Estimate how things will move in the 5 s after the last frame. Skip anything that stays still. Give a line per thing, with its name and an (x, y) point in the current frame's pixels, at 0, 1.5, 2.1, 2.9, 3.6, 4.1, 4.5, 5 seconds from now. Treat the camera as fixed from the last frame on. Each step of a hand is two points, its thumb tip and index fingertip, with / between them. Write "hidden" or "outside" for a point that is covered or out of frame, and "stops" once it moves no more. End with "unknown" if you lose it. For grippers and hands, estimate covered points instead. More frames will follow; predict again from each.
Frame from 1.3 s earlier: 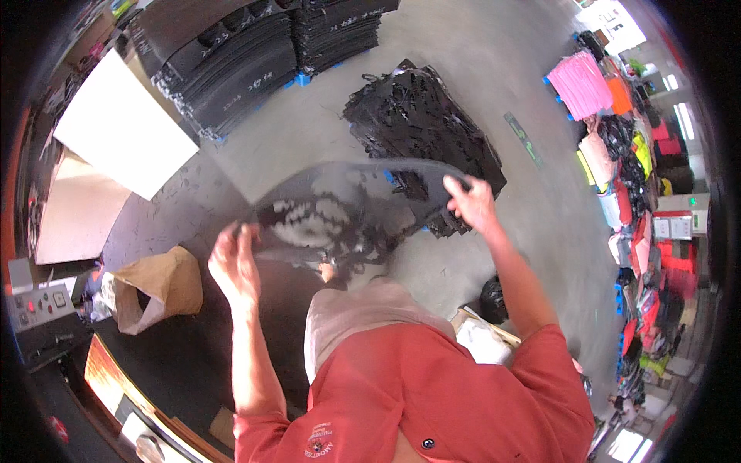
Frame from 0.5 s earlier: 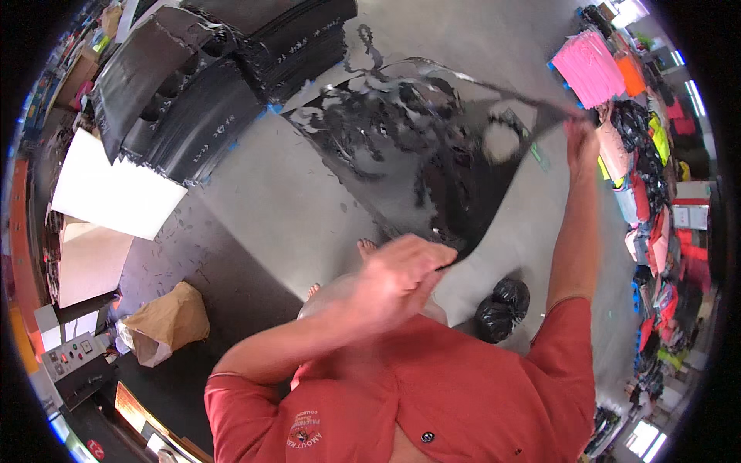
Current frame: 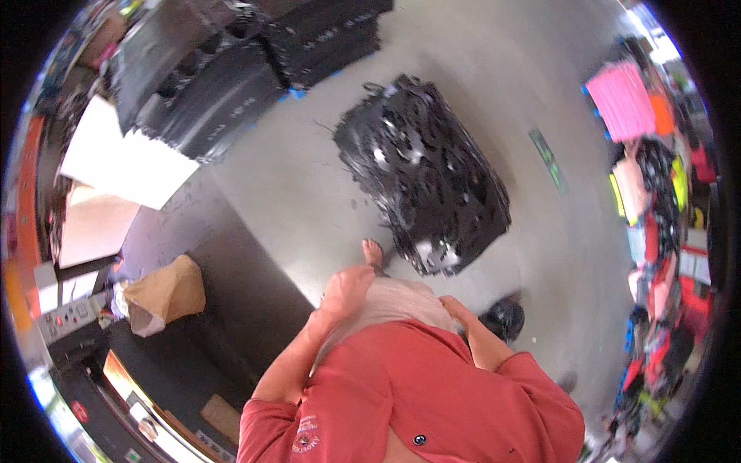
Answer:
left hand: (371, 279)/(369, 277) (208, 427)/(202, 411) outside outside outside outside outside outside
right hand: (434, 307)/(431, 306) (211, 448)/(201, 439) (209, 456)/(211, 455) outside outside outside outside outside

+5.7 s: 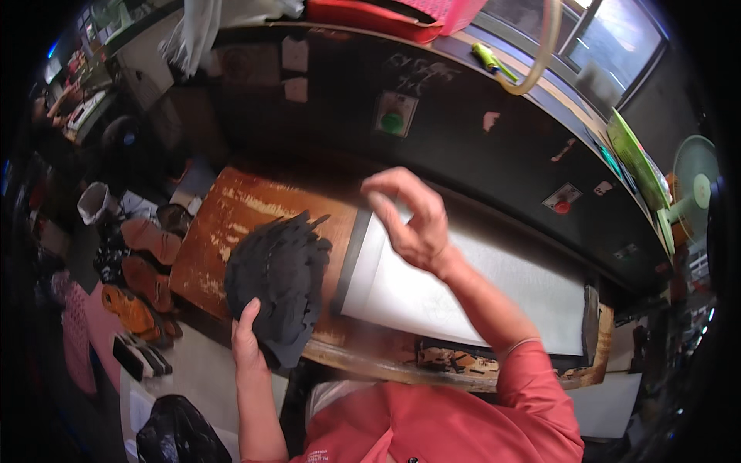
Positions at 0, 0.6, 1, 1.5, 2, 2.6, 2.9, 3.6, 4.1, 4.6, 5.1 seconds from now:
stack of black die-cut pieces: (278, 284) (279, 306) (263, 293) (240, 252) (263, 296) (273, 311) (227, 322) (216, 344) (250, 376) (337, 430) (332, 457)
green air blow gun: (486, 58) (486, 58) (486, 58) (486, 58) (486, 58) (486, 58) (491, 48) (540, 197) (435, 351) (468, 320) (445, 398)
left hand: (256, 300)/(259, 280) (282, 321)/(272, 286) (180, 313)/(233, 270) (237, 296)/(232, 250) (270, 317)/(266, 283) (249, 335)/(257, 289) (208, 357)/(220, 299) (182, 343)/(199, 310) (239, 408)/(238, 368) (327, 462)/(315, 419) outside/(310, 444)
right hand: (371, 207)/(366, 192) (310, 310)/(242, 264) (291, 297)/(258, 255) (263, 276)/(263, 222) (278, 311)/(288, 258) (314, 246)/(320, 198) (489, 48)/(505, 54) (519, 224)/(517, 197) (445, 348)/(445, 334) (470, 332)/(465, 324) (455, 388)/(445, 388)

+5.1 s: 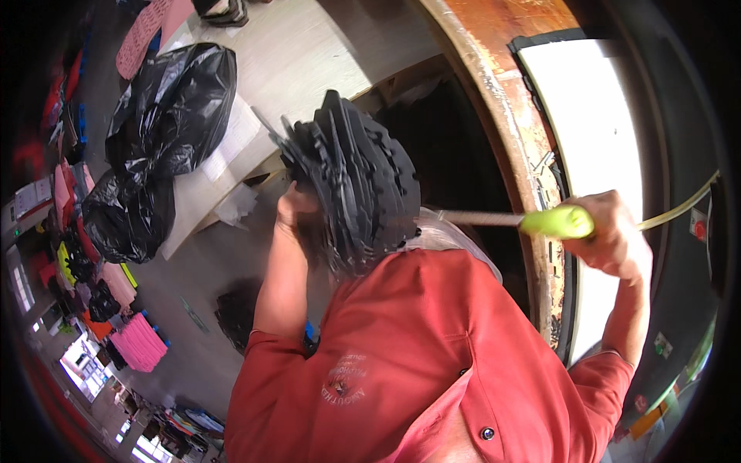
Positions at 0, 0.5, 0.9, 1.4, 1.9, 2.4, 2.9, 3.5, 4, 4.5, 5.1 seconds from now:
stack of black die-cut pieces: (350, 183) (300, 147) (271, 144) (285, 141) (302, 169) (361, 247) (365, 254) (364, 250) (361, 240) (316, 185) (289, 161)
green air blow gun: (558, 222) (518, 219) (525, 199) (517, 193) (550, 157) (541, 169) (536, 140) (570, 130) (527, 204) (533, 179) (512, 194)
left hand: (298, 201)/(336, 153) (244, 158)/(270, 120) (234, 167)/(259, 122) (244, 161)/(263, 114) (263, 190)/(280, 138) (329, 276)/(359, 217) (345, 282)/(376, 225) (351, 274)/(384, 217) (357, 259)/(384, 216) (270, 198)/(321, 165) (233, 166)/(266, 121)
right hand: (560, 230)/(557, 216) (540, 216)/(537, 194) (536, 210)/(537, 180) (518, 203)/(518, 184) (545, 191)/(546, 160) (566, 181)/(562, 146) (547, 179)/(544, 152) (565, 166)/(559, 132) (558, 209)/(546, 191) (540, 198)/(532, 177) (527, 185)/(525, 176)

